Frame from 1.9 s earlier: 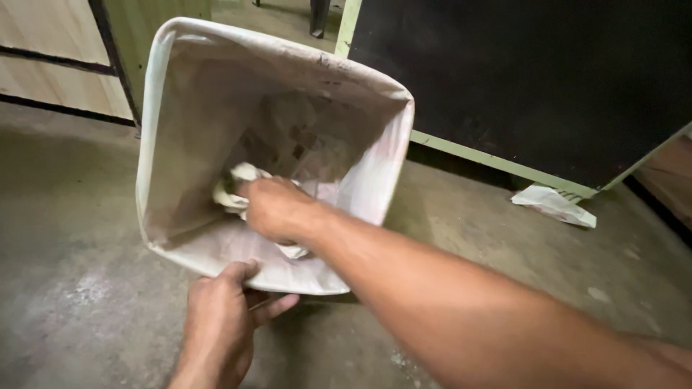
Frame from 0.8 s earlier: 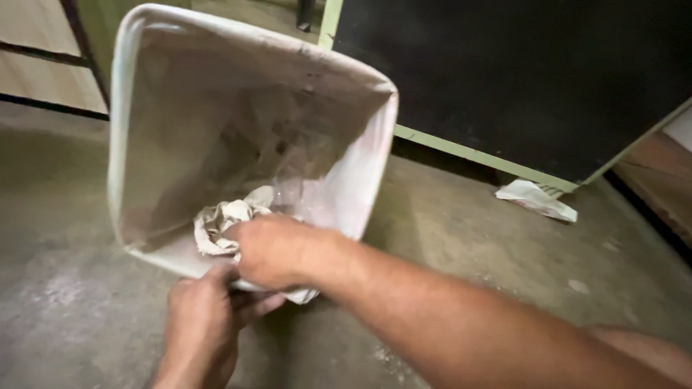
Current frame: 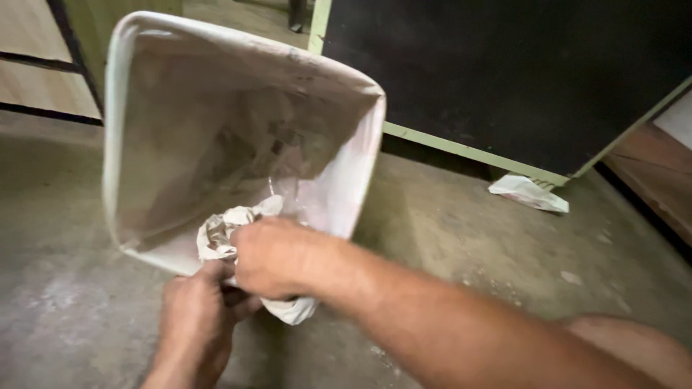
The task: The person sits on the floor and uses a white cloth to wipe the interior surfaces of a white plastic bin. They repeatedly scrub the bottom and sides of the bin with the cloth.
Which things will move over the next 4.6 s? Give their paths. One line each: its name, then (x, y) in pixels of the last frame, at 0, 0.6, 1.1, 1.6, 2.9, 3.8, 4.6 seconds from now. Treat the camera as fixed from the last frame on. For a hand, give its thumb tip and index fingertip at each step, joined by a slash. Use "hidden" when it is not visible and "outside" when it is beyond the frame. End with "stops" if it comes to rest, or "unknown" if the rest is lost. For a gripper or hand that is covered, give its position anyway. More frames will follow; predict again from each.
white plastic bin: (242, 151) (245, 162) (247, 161) (255, 167) (262, 162) (255, 149) (261, 156)
white cloth: (247, 243) (270, 204) (272, 227) (273, 200) (237, 194) (263, 212) (278, 195)
left hand: (225, 264)/(242, 262) (227, 268)/(243, 272) (230, 270)/(247, 271) (237, 269)/(250, 267) (253, 269)/(258, 257) (253, 261)/(269, 260) (257, 268)/(256, 255)
right hand: (248, 269)/(254, 261) (263, 215)/(261, 213) (262, 254)/(266, 250) (261, 223)/(262, 220) (221, 212)/(223, 212) (265, 251)/(267, 248) (273, 204)/(274, 197)

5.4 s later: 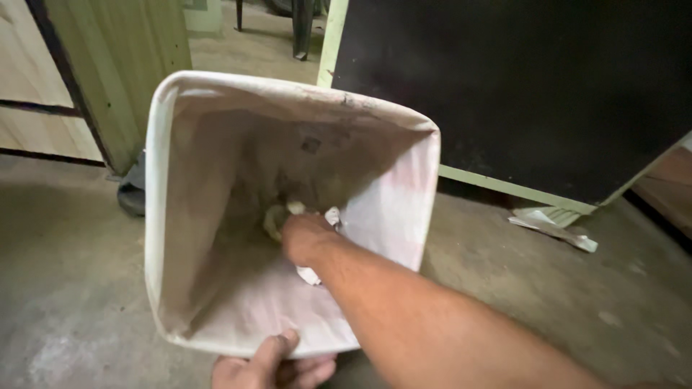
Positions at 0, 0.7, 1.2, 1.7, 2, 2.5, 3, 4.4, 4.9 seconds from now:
white plastic bin: (290, 214) (275, 205) (283, 208) (287, 214) (287, 218) (284, 220) (285, 212) (310, 217) (273, 216)
white cloth: (301, 229) (288, 222) (272, 233) (271, 232) (278, 274) (289, 251) (277, 299) (317, 271) (313, 275)
left hand: (284, 330)/(281, 311) (280, 348)/(282, 347) (286, 341)/(288, 326) (281, 344)/(278, 322) (279, 335)/(291, 327) (277, 342)/(285, 331) (268, 325)/(279, 313) (274, 328)/(287, 331) (260, 327)/(273, 334)
right hand: (294, 245)/(292, 245) (286, 251)/(284, 242) (274, 254)/(272, 255) (263, 251)/(259, 243) (269, 291)/(263, 281) (262, 243)/(277, 227) (259, 302)/(257, 277) (309, 249)/(315, 247) (296, 298)/(296, 290)

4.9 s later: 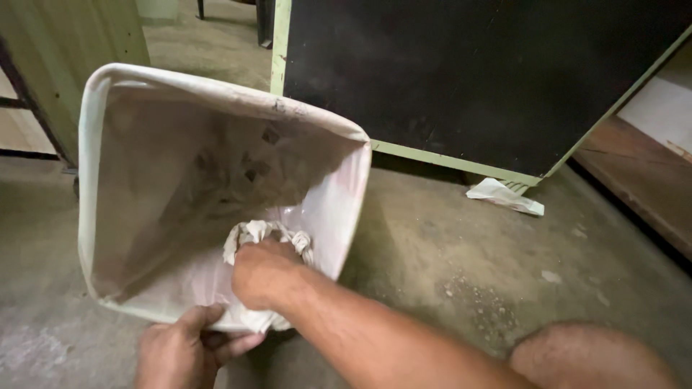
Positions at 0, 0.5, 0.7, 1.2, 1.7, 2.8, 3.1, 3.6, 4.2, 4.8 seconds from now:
white plastic bin: (221, 199) (211, 186) (207, 187) (224, 205) (220, 194) (224, 194) (240, 220) (212, 218) (203, 202) (198, 190)
white cloth: (265, 254) (198, 262) (194, 286) (225, 256) (219, 254) (239, 242) (259, 245) (230, 243) (195, 301) (207, 271)
left hand: (211, 304)/(227, 311) (195, 298)/(222, 289) (198, 294)/(212, 281) (211, 303)/(232, 295) (216, 303)/(235, 296) (173, 293)/(160, 293) (146, 300)/(142, 286) (162, 311)/(164, 334) (193, 324)/(205, 322) (188, 324)/(200, 318)
right hand: (247, 275)/(250, 270) (176, 244)/(176, 231) (167, 280)/(164, 261) (213, 233)/(217, 224) (212, 248)/(214, 239) (249, 235)/(231, 227) (258, 234)/(242, 227) (223, 232)/(212, 215) (194, 308)/(192, 300) (182, 251)/(184, 236)

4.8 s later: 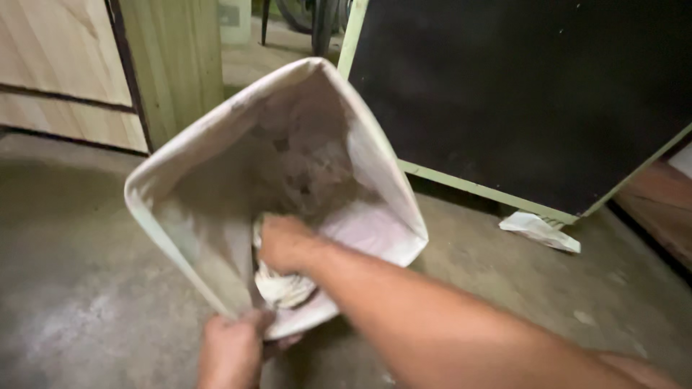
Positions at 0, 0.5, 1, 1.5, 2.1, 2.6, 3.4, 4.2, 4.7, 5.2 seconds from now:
white plastic bin: (283, 199) (258, 187) (313, 213) (282, 197) (253, 193) (281, 212) (276, 210) (272, 200) (253, 188) (260, 189)
white cloth: (279, 268) (269, 271) (284, 259) (265, 273) (241, 269) (269, 267) (272, 262) (252, 245) (214, 269) (251, 246)
left hand: (263, 309)/(270, 307) (258, 297)/(269, 297) (244, 281)/(259, 312) (251, 304)/(270, 307) (228, 281)/(240, 280) (237, 289)/(246, 295) (245, 288)/(256, 291) (244, 292)/(251, 282) (240, 279)/(252, 276) (245, 287)/(257, 282)
right hand: (263, 248)/(264, 237) (258, 271)/(259, 265) (279, 248)/(263, 228) (264, 265)/(248, 244) (247, 276)/(219, 255) (265, 261)/(249, 246) (268, 252)/(254, 239) (246, 247)/(250, 242) (201, 272)/(188, 247) (250, 236)/(242, 221)

